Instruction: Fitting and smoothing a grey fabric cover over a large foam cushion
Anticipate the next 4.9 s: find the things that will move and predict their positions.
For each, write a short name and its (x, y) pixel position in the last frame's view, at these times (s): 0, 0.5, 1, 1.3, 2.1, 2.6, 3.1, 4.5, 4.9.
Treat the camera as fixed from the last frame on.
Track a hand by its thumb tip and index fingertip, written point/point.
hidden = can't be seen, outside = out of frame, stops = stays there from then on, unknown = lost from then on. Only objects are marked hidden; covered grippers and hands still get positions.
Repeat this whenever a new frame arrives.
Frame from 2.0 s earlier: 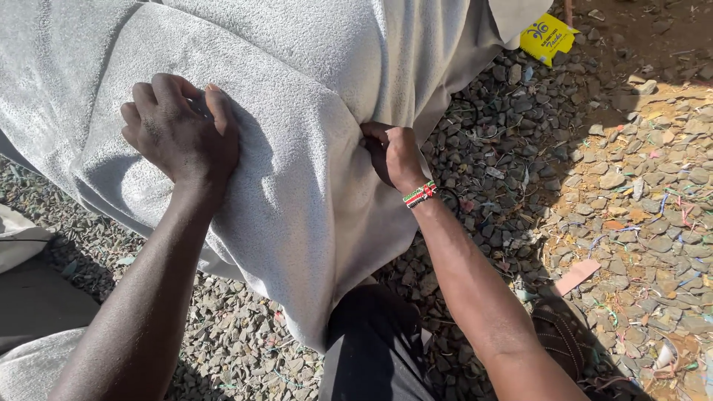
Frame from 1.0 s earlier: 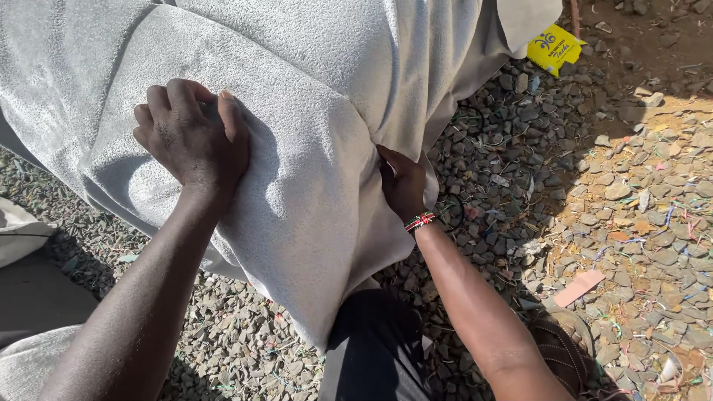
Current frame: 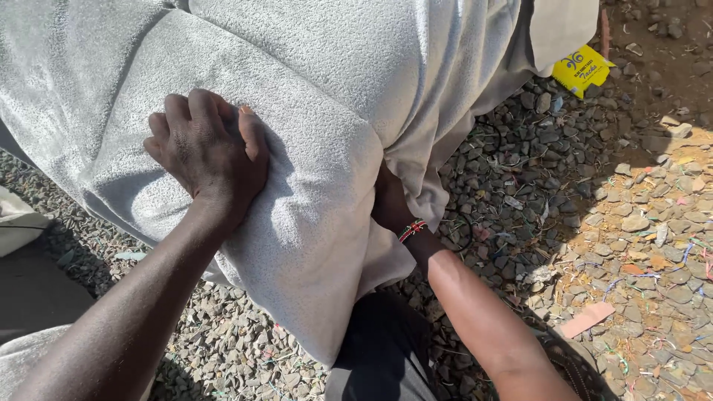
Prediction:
grey fabric cover: (295, 117) (287, 131) (307, 129) (314, 141) (317, 137) (298, 143) (297, 139) (306, 136) (307, 134)
left hand: (245, 116)/(221, 121) (240, 115)/(218, 121) (299, 104)/(243, 60) (344, 94)/outside (348, 92)/outside unknown
right hand: (377, 178)/(369, 154) (390, 136)/(371, 106) (384, 163)/(373, 137) (380, 175)/(376, 157) (378, 168)/(369, 149) (397, 198)/(395, 183) (394, 171)/(395, 179) (377, 188)/(370, 183) (372, 185)/(371, 181)

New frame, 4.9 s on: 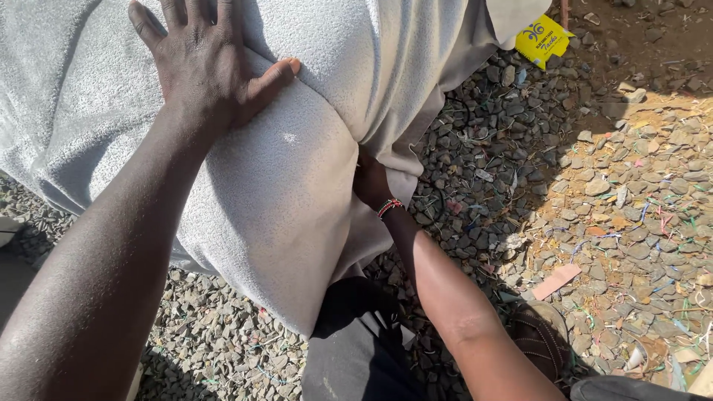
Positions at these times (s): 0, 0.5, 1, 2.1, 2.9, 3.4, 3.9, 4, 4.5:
grey fabric cover: (278, 117) (273, 119) (278, 113) (273, 116) (285, 116) (273, 116) (275, 117) (272, 118) (265, 109)
right hand: (351, 168)/(349, 164) (352, 178)/(355, 180) (360, 166)/(360, 152) (359, 160)/(356, 163) (356, 165)/(343, 142) (353, 179)/(358, 156) (351, 167)/(352, 162) (352, 163)/(354, 158) (319, 98)/(304, 73)

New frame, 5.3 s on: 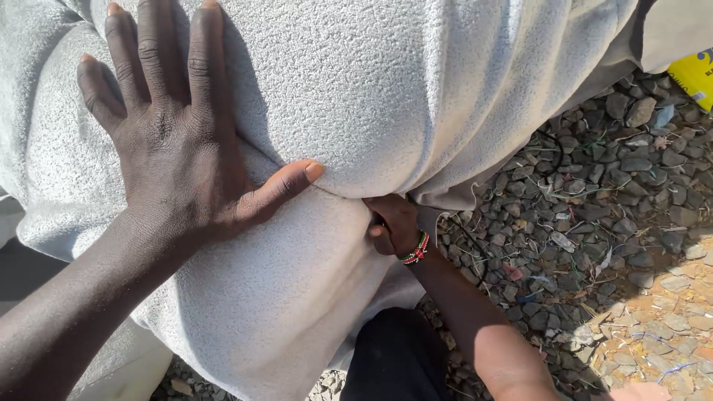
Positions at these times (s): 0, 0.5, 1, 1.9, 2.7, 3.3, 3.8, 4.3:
grey fabric cover: (301, 139) (292, 136) (292, 169) (289, 146) (282, 123) (128, 221) (114, 203) (147, 136)
left hand: (323, 161)/outside (316, 168)/(195, 9) (322, 163)/(200, 13) (306, 161)/(195, 4) (314, 162)/(208, 5) (302, 320)/(225, 282) (272, 387)/(217, 366) (312, 325)/(237, 338)
right hand: (373, 230)/(366, 202) (392, 207)/(387, 191) (400, 204)/(395, 184) (521, 84)/(520, 102) outside (112, 206)/(135, 104) (63, 56)/outside (18, 33)/outside

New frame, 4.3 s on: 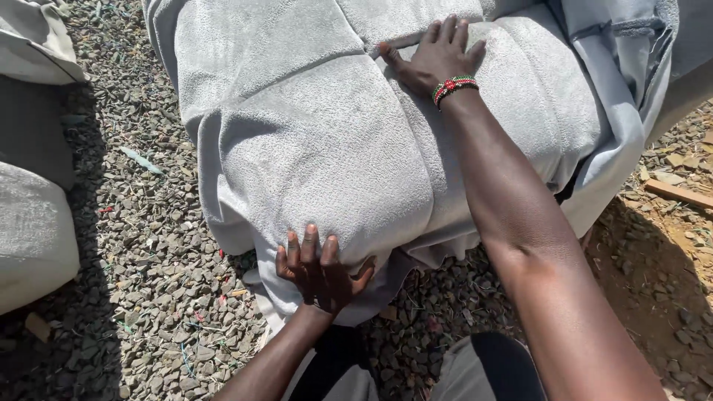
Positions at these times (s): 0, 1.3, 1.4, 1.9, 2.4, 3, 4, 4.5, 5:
grey fabric cover: (384, 111) (357, 90) (356, 86) (351, 118) (325, 122) (319, 96) (319, 100) (335, 101) (341, 103)
left hand: (375, 254)/(334, 237) (375, 280)/(335, 246) (372, 281)/(336, 244) (364, 331)/(339, 271) (235, 208)/(231, 200) (231, 150)/(227, 143) (227, 134)/(229, 138) (259, 134)/(240, 118) (207, 203)/(209, 196)
right hand: (379, 45)/(439, 18) (314, 24)/(358, 56) (312, 26)/(360, 63) (322, 71)/(355, 26) (351, 68)/(362, 39) (359, 66)/(364, 38) (355, 65)/(364, 37) (357, 66)/(365, 40) (358, 65)/(363, 43)

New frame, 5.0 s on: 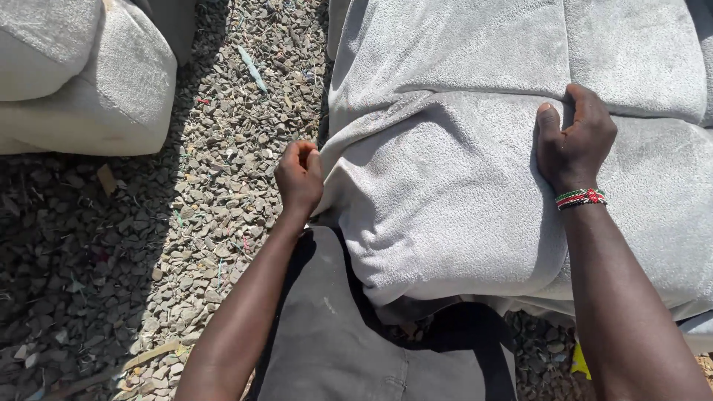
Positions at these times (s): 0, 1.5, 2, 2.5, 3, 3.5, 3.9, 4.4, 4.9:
grey fabric cover: (507, 139) (473, 147) (476, 142) (496, 153) (499, 140) (514, 152) (516, 149) (526, 150) (508, 153)
left hand: (318, 161)/(321, 155) (326, 150)/(324, 167) (295, 135)/(286, 142) (313, 164)/(310, 169) (340, 123)/(340, 115) (417, 93)/(414, 102) (403, 122)/(408, 129) (438, 127)/(429, 113) (452, 118)/(431, 126)
right hand: (546, 111)/(564, 91) (583, 103)/(590, 132) unknown

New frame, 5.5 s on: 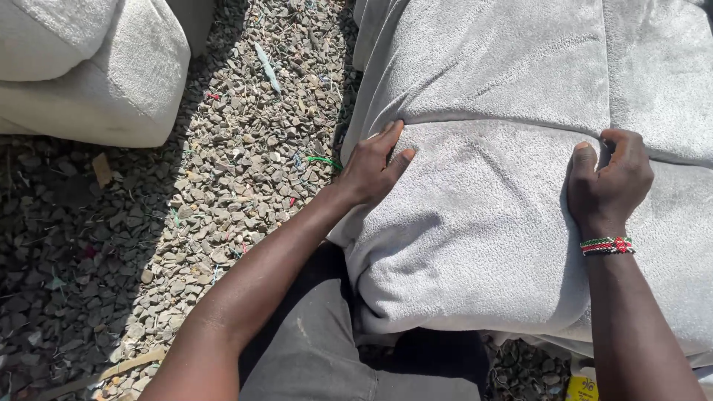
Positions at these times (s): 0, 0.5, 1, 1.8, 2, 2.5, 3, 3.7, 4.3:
grey fabric cover: (524, 162) (510, 165) (502, 159) (492, 171) (498, 172) (494, 161) (490, 166) (498, 161) (489, 163)
left hand: (412, 152)/(400, 120) (422, 151)/(405, 146) (388, 153)/(380, 143) (380, 149)/(377, 148) (376, 151)/(370, 153) (386, 162)/(379, 170) (394, 153)/(396, 134) (380, 155)/(382, 141) (373, 161)/(382, 152)
right hand: (586, 147)/(601, 137) (592, 149)/(608, 140) (598, 146)/(613, 138) (603, 148)/(616, 140) (598, 148)/(612, 140) (596, 149)/(612, 137) (602, 148)/(614, 138) stops

